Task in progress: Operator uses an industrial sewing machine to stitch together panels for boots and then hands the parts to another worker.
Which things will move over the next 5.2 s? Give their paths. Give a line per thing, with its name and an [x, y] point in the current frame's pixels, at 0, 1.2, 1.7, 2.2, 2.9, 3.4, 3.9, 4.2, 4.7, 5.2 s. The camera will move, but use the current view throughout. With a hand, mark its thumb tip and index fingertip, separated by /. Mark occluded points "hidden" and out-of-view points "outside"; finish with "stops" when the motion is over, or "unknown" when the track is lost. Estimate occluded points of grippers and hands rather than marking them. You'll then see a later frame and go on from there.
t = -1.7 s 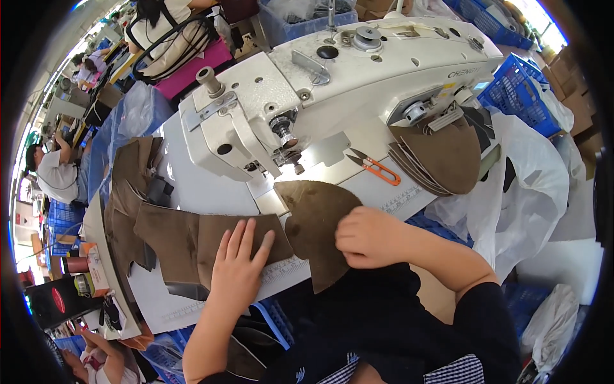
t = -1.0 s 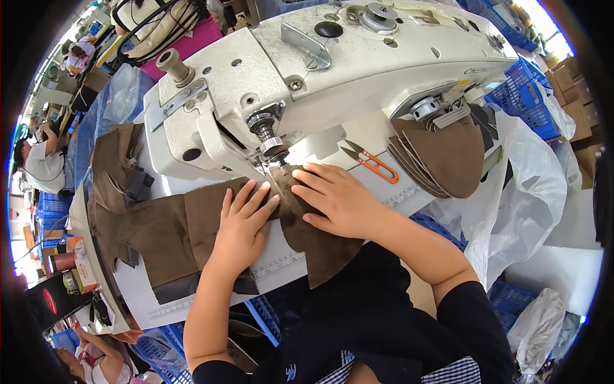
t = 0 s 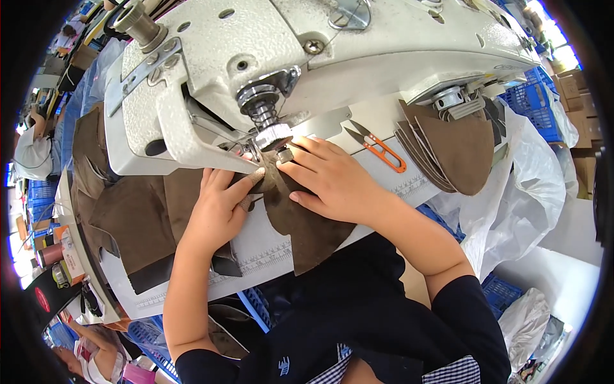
rounded brown suede toe piece: [305, 223] [305, 222] [301, 220] [298, 209] [290, 196] [290, 194] [288, 196] [286, 192] [299, 172] [298, 155]
brown suede boot shaft panel: [158, 221] [155, 218] [152, 218] [149, 216] [149, 212] [148, 210] [147, 208] [158, 199] [193, 212] [155, 193]
left hand: [244, 197]/[258, 173] [235, 194]/[258, 176] [233, 194]/[259, 176] [231, 189]/[252, 169] [232, 178]/[244, 160] [235, 178]/[245, 162] [234, 182]/[243, 163] [95, 218]/[80, 219] [192, 274]/[186, 235] [211, 207]/[217, 191]
right hand: [297, 195]/[285, 163] [299, 200]/[286, 175] [296, 196]/[285, 173] [293, 182]/[274, 165] [286, 172]/[266, 158] [286, 174]/[268, 161] [288, 172]/[273, 161] [288, 169]/[274, 159] [237, 261]/[218, 234] [290, 235]/[278, 208]

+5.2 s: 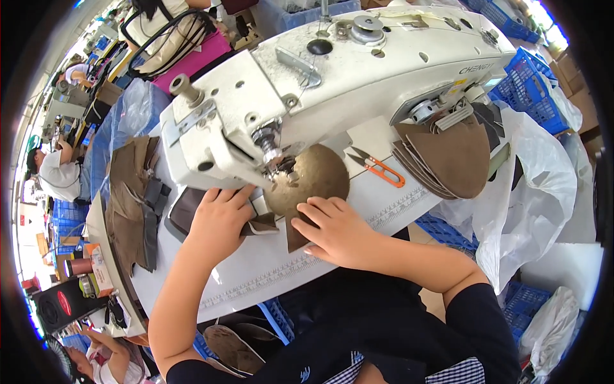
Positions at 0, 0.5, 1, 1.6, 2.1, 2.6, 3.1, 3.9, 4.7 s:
rounded brown suede toe piece: [312, 180] [300, 192] [325, 147] [323, 154] [327, 155] [327, 157] [318, 159] [316, 157] [312, 156]
brown suede boot shaft panel: [192, 213] [203, 215] [215, 218] [210, 212] [215, 216] [215, 218] [209, 217] [206, 211] [205, 212]
left hand: [240, 226]/[245, 213] [226, 167]/[222, 146] [268, 225]/[278, 204] [277, 219]/[276, 198] [281, 222]/[280, 196] [282, 221]/[280, 198] [276, 210]/[274, 191] [271, 201]/[267, 185] [272, 202]/[267, 185]
right hand: [309, 249]/[297, 225] [305, 211]/[292, 175] [296, 186]/[300, 179] [301, 206]/[301, 194] [306, 208]/[303, 191] [304, 211]/[300, 192] [298, 201]/[293, 183] [293, 195]/[288, 179] [297, 197]/[291, 189]

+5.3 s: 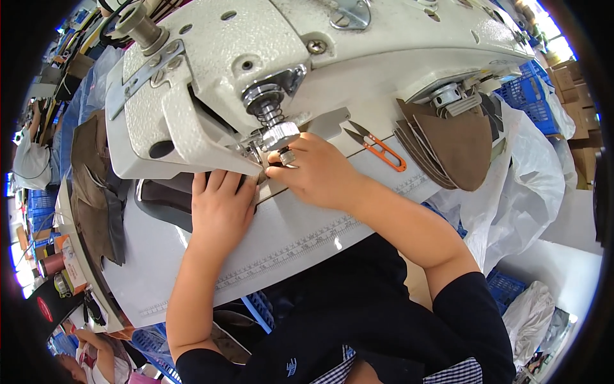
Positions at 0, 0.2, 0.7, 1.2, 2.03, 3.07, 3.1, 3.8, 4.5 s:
rounded brown suede toe piece: hidden hidden hidden hidden hidden hidden hidden [135, 180] [187, 359]
brown suede boot shaft panel: [173, 197] [172, 194] [170, 189] [168, 186] [166, 188] [156, 180] [155, 180] [164, 304] [234, 362]
left hand: [252, 191]/[252, 176] [249, 188]/[251, 175] [243, 187]/[248, 166] [239, 178]/[246, 156] [239, 178]/[245, 156] [224, 165]/[227, 149] [223, 164]/[225, 149] [108, 293]/[109, 271] [204, 374]/[193, 375]
right hand: [284, 178]/[274, 173] [288, 173]/[282, 169] [291, 158]/[278, 150] [288, 151]/[285, 150] [285, 151]/[286, 151] [291, 158]/[281, 151] [292, 165]/[279, 155] [211, 257]/[202, 223] [231, 308]/[201, 277]

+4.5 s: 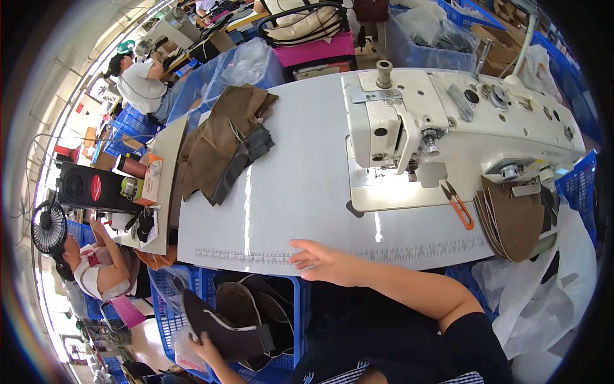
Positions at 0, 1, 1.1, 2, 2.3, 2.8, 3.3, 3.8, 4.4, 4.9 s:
rounded brown suede toe piece: [513, 219] [524, 213] [521, 214] [400, 244] [401, 247] [399, 244] [398, 238] stops
brown suede boot shaft panel: [225, 142] [220, 127] [196, 143] [280, 205] [283, 198] [284, 194] [280, 189] stops
left hand: [205, 332]/[193, 327] [201, 104]/[196, 109] [179, 109]/[176, 117] [351, 222]/[370, 199] [353, 219]/[375, 196] [350, 215]/[376, 194] [347, 208]/[371, 190] [347, 207]/[369, 190] [351, 203]/[374, 194] [352, 202]/[375, 195]
right hand: [303, 276]/[290, 244] [491, 235]/[499, 226] [497, 233]/[505, 226] [397, 212]/[405, 195] [394, 219]/[397, 195] [394, 215]/[396, 192] [392, 207]/[396, 189] [392, 207]/[397, 191] [395, 213]/[396, 190] [393, 212]/[395, 190]

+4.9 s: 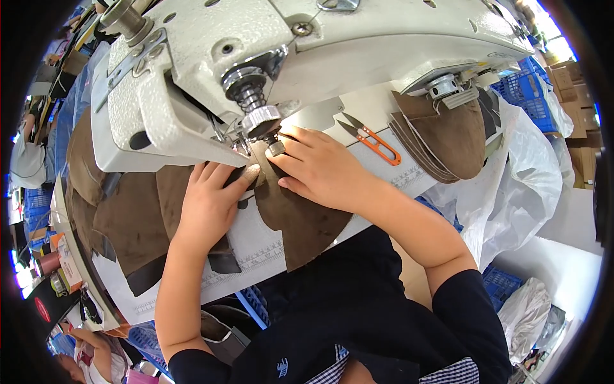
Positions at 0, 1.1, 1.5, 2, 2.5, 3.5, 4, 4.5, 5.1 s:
rounded brown suede toe piece: [301, 216] [296, 210] [291, 201] [282, 189] [282, 188] [283, 187] [281, 183] [278, 164] [290, 155]
brown suede boot shaft panel: [151, 219] [149, 219] [148, 218] [149, 216] [147, 216] [147, 214] [162, 203] [151, 210] [151, 194]
left hand: [230, 192]/[252, 171] [236, 186]/[253, 170] [238, 183]/[249, 163] [228, 171]/[234, 162] [227, 172]/[233, 160] [227, 170]/[235, 155] [119, 206]/[118, 207] [128, 256]/[112, 224] [201, 212]/[208, 191]
right hand: [284, 182]/[274, 155] [280, 173]/[275, 158] [281, 169]/[271, 150] [273, 159]/[264, 139] [273, 158]/[263, 138] [274, 156]/[264, 139] [286, 158]/[282, 142] [251, 236]/[234, 202] [282, 231]/[269, 204]

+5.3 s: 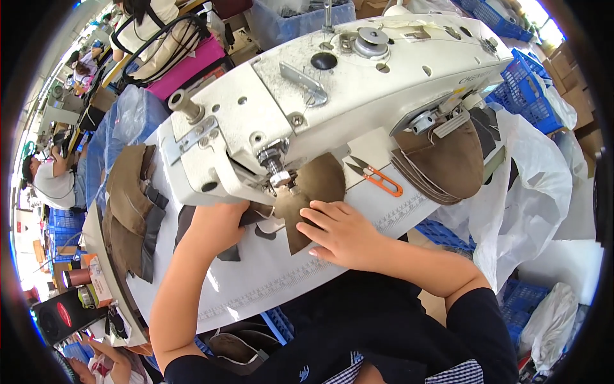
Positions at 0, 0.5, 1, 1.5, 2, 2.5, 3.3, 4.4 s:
rounded brown suede toe piece: [312, 192] [318, 163] [320, 163] [322, 163] [323, 163] [321, 165] [314, 166] hidden
brown suede boot shaft panel: [192, 223] [182, 211] [207, 219] [208, 217] [214, 214] [213, 220] [208, 218] [270, 215]
left hand: [237, 229]/[243, 208] [238, 222]/[247, 204] [266, 227]/[277, 208] [286, 234]/[278, 206] [280, 230]/[276, 205] [278, 233]/[272, 210] [272, 217]/[265, 200] [268, 219]/[260, 199]
right hand: [315, 250]/[307, 226] [307, 203]/[300, 195] [309, 202]/[300, 197] [312, 220]/[306, 206] [308, 217]/[307, 204] [304, 220]/[305, 206] [296, 205]/[293, 193] [294, 207]/[290, 197]

